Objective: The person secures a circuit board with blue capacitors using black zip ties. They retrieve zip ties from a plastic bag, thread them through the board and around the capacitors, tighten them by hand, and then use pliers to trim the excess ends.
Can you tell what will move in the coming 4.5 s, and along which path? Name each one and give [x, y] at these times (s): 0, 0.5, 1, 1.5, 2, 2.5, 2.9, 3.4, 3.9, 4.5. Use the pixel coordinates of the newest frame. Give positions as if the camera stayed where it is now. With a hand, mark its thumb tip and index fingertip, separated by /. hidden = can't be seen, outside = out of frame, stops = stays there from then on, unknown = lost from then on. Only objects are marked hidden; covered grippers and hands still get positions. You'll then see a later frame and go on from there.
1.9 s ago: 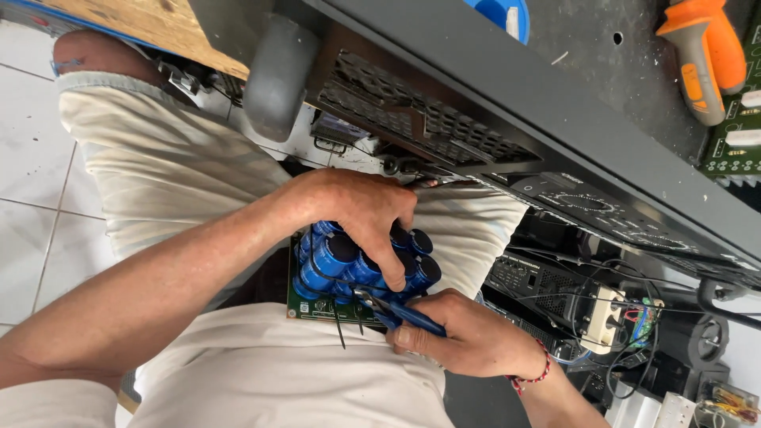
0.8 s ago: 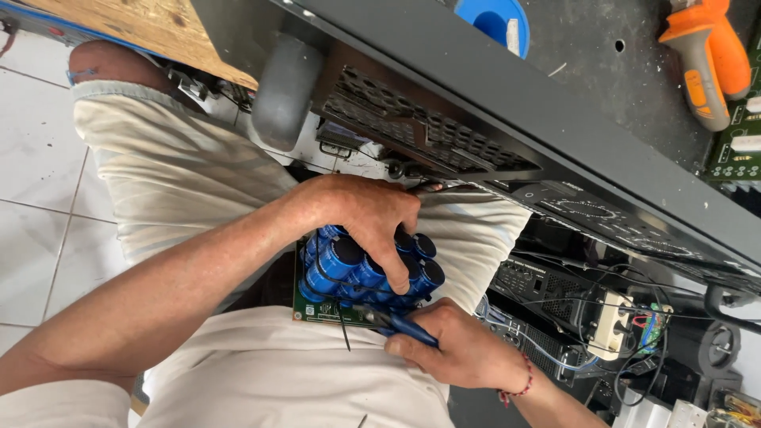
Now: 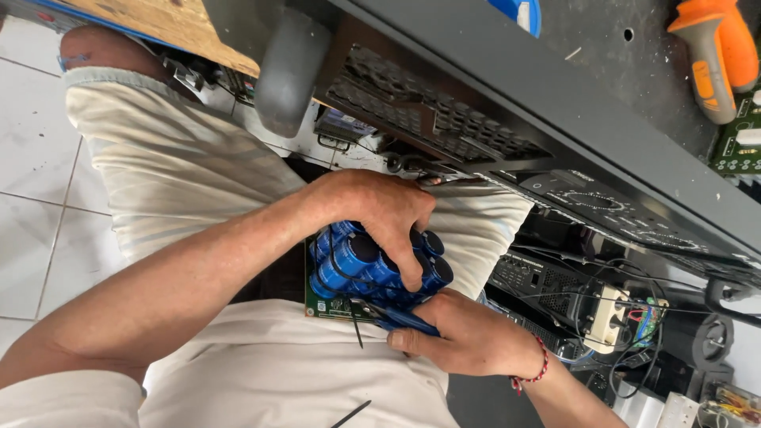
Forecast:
circuit board with blue capacitors: [371, 269] [372, 269] [371, 269] [346, 238] [296, 240] [367, 339] [363, 338] [317, 279] [297, 230] [330, 243]
blue-handled flush cutters: [392, 316] [391, 314] [399, 329] [318, 404] [461, 261] [404, 258] [424, 267] [433, 255] [371, 341] [370, 343]
left hand: [416, 292]/[399, 244] [417, 290]/[409, 240] [416, 293]/[392, 248] [360, 225]/[323, 193] [258, 227]/[323, 179] [367, 375]/[417, 290] outside/[436, 290] [237, 223]/[288, 219] [230, 211]/[271, 162] [273, 237]/[315, 133]
right hand: [391, 337]/[437, 352] [386, 332]/[424, 358] [382, 341]/[428, 358] [338, 398]/[355, 395] [444, 264]/[450, 285] [388, 279]/[398, 292] [402, 314]/[424, 306] [394, 286]/[427, 298] [406, 344]/[364, 350] [400, 342]/[365, 384]

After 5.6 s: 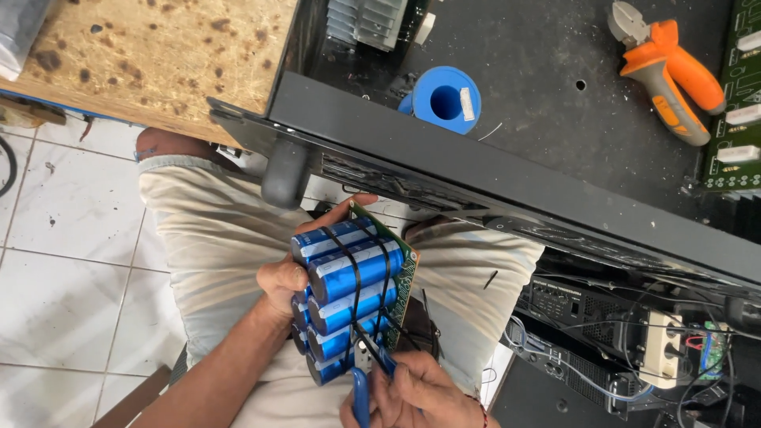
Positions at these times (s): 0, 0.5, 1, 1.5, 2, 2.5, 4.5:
blue-handled flush cutters: [370, 377] [375, 376] [395, 365] [396, 366] [395, 366] [467, 379] [440, 248]
left hand: [309, 283]/[377, 199] [318, 285]/[382, 204] [304, 282]/[355, 197] [319, 285]/[380, 203] [320, 283]/[375, 204] [300, 280]/[353, 198] unknown
right hand: [405, 376]/[389, 350] [383, 364]/[370, 398] [419, 364]/[404, 406] [418, 361]/[392, 395] [414, 353]/[417, 394] [452, 370]/[444, 389] [440, 257]/[447, 244]

